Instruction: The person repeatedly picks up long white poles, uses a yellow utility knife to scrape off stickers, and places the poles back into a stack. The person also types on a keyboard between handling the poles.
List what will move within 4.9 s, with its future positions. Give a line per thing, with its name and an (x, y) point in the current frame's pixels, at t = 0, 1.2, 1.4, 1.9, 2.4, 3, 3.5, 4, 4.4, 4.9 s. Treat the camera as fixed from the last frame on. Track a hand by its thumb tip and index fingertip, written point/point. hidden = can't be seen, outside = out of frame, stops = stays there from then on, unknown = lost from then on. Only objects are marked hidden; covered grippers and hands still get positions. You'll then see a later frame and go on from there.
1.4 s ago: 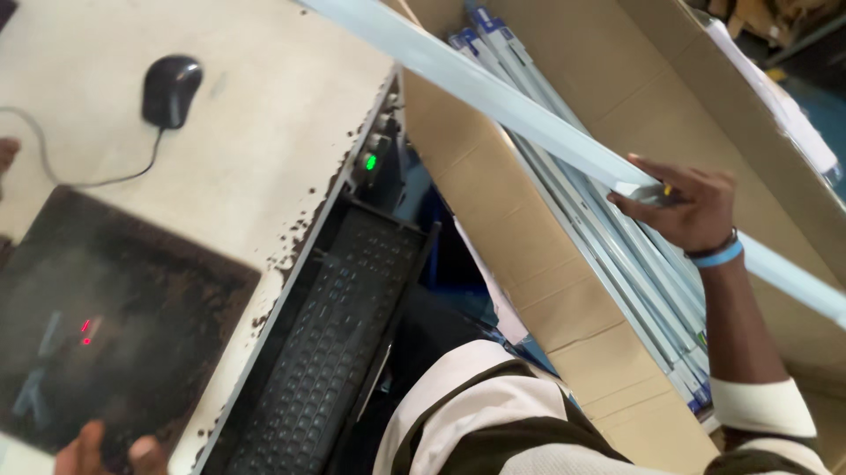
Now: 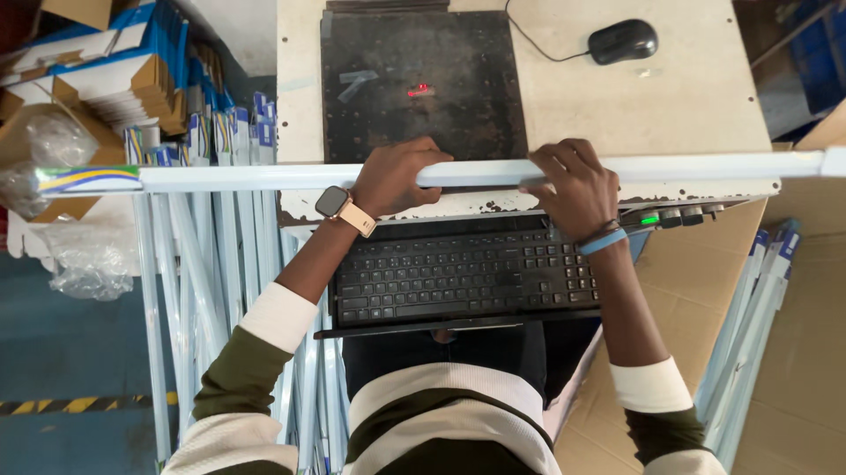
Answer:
long white tube light in plastic sleeve: (456, 173) (440, 167) (438, 168) (436, 170) (436, 172) (441, 167) stops
yellow utility knife: hidden (480, 198) (474, 191) (468, 187) (469, 187) (469, 187) (474, 191) (514, 177) (505, 176) (509, 192)
left hand: (437, 192)/(450, 164) (454, 179)/(448, 153) (456, 183)/(450, 154) (452, 192)/(453, 152) (455, 192)/(454, 151) (450, 196)/(455, 150) (450, 195)/(454, 148) (461, 185)/(455, 150) stops
right hand: (526, 186)/(532, 158) (468, 180)/(472, 176) (462, 171)/(465, 167) (458, 168)/(462, 166) (459, 169)/(463, 169) (459, 170)/(465, 175) (464, 175)/(469, 180) (503, 162)/(505, 160) (494, 158)/(498, 160) (498, 179)/(504, 181)

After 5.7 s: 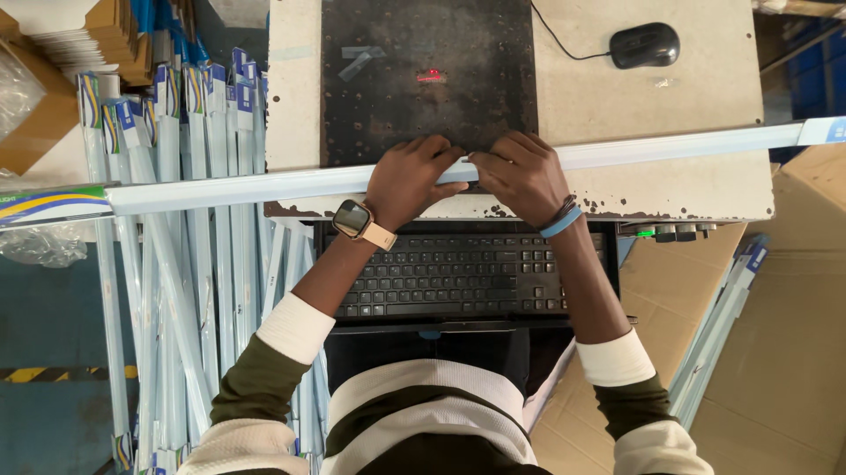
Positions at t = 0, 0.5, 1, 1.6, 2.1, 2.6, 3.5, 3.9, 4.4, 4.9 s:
yellow utility knife: hidden hidden (536, 178) hidden hidden hidden (492, 206) (506, 196) (501, 189) (497, 199)
left hand: (463, 190)/(457, 157) (462, 192)/(455, 158) (462, 191)/(455, 158) (463, 192)/(460, 157) (462, 193)/(460, 171) (461, 191)/(457, 171) (466, 170)/(462, 160) (452, 173)/(461, 161) (470, 174)/(465, 160) (469, 172)/(466, 163)
right hand: (480, 168)/(477, 159) (503, 165)/(502, 159) (519, 168)/(518, 161) (480, 185)/(478, 177) (484, 185)/(482, 176) (516, 181)/(516, 175) (489, 182)/(492, 178) (500, 174)/(505, 167) (489, 176)/(491, 168) (488, 184)/(491, 174)

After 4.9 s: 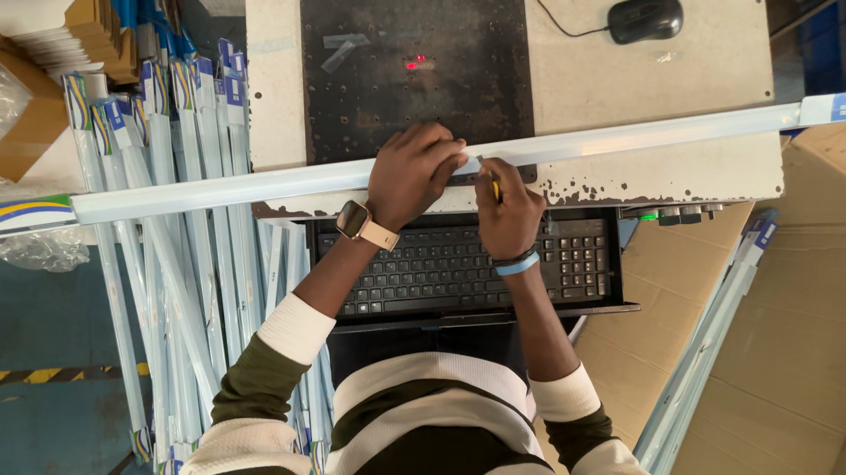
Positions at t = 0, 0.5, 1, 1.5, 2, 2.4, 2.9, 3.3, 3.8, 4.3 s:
yellow utility knife: (494, 186) (522, 144) (507, 161) (492, 179) (489, 181) (491, 186) (494, 178) (482, 181) (484, 169) (490, 167)
left hand: (463, 160)/(460, 150) (465, 155)/(458, 151) (462, 155)/(459, 146) (465, 154)/(453, 150) (467, 155)/(457, 147) (464, 150)/(458, 145) (443, 176)/(441, 146) (443, 177)/(437, 151) (439, 167)/(442, 152) (439, 167)/(445, 148)
right hand: (484, 171)/(487, 160) (515, 124)/(507, 116) (505, 129)/(500, 121) (482, 164)/(489, 152) (480, 171)/(488, 151) (485, 171)/(494, 151) (456, 167)/(470, 143) (452, 167)/(456, 162) (454, 163)/(458, 166) (457, 159)/(463, 159)

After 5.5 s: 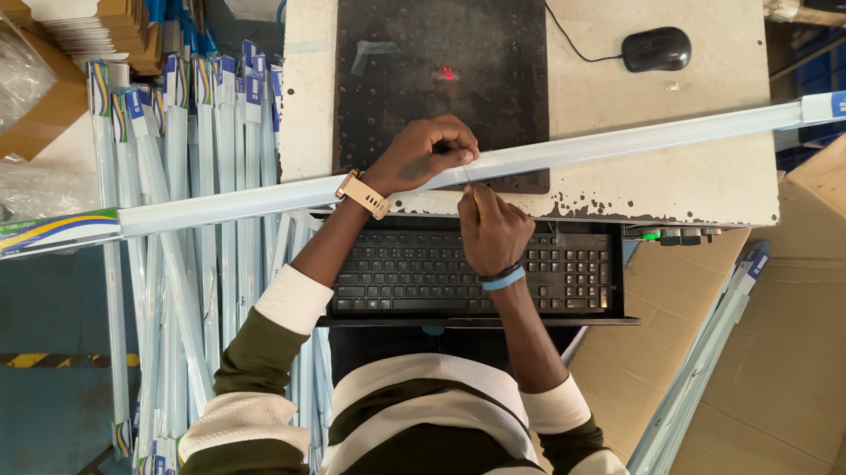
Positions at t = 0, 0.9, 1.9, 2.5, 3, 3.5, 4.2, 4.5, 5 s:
long white tube light in plastic sleeve: (452, 172) (453, 173) (454, 176) (451, 146) (443, 75) stops
yellow utility knife: (472, 195) (470, 196) (535, 187) (531, 131) (509, 74) (510, 72) (550, 207) (535, 316) (535, 303)
left hand: (473, 158)/(472, 160) (476, 161)/(470, 161) (469, 140)/(469, 132) (440, 167)/(434, 133) (446, 97)/(437, 55) (447, 95)/(431, 55) stops
right hand: (469, 190)/(472, 193) (463, 187)/(470, 199) (522, 177)/(516, 185) (487, 163)/(512, 132) (455, 96)/(497, 78) (462, 95)/(499, 71) (522, 190)/(536, 178) (519, 304)/(531, 287) (521, 291)/(530, 275)

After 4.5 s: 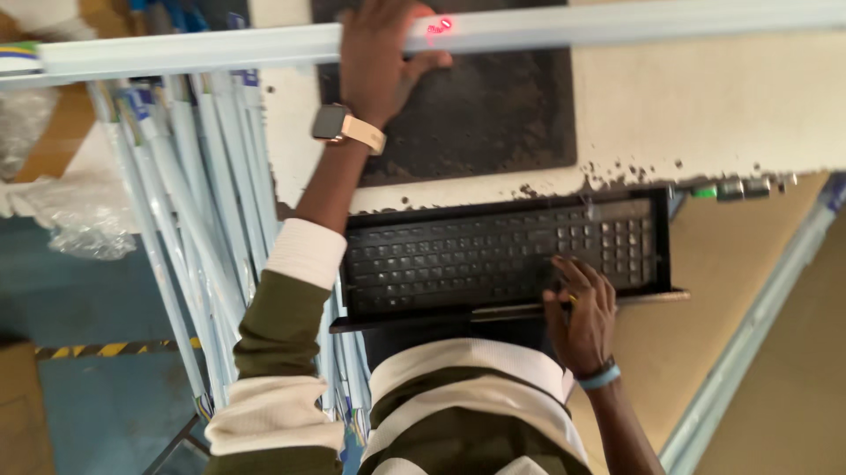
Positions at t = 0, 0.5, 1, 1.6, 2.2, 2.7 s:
yellow utility knife: (568, 300) (568, 285) (628, 248) (652, 197) stops
right hand: (550, 287)/(562, 270) (551, 272)/(560, 255) (599, 223)/(636, 205) (605, 182)/(640, 193) (605, 183)/(634, 193) (603, 181)/(631, 188)

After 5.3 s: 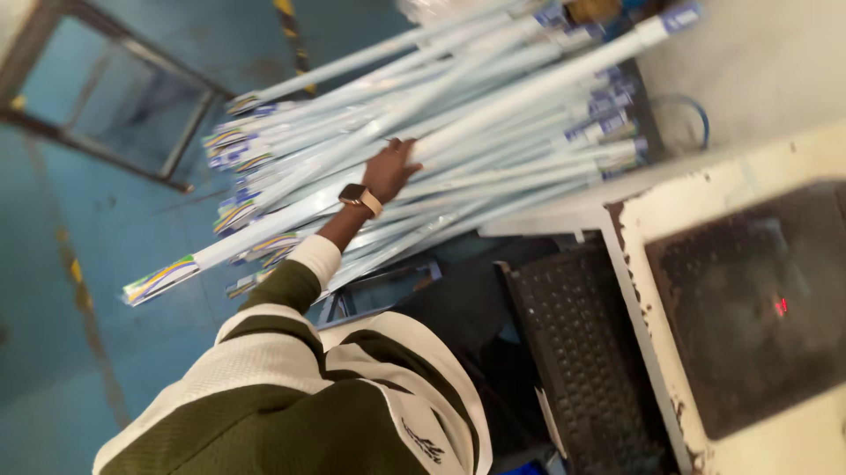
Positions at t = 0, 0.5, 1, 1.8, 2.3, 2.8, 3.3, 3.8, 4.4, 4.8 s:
long white tube light in plastic sleeve: (416, 149) (443, 136) hidden hidden hidden hidden hidden hidden hidden hidden
long white tube light in plastic sleeve: hidden hidden hidden hidden outside outside outside outside outside (699, 434)
left hand: (426, 162)/(420, 132) (464, 168)/(456, 154) (520, 226)/(530, 193) (524, 202)/(531, 150) (518, 186)/(511, 157) (528, 217)/(516, 193) (628, 463)/(637, 428) outside outside (661, 415)/(720, 437)
right hand: (712, 447)/(728, 459) outside (681, 474)/outside outside outside outside outside outside outside outside

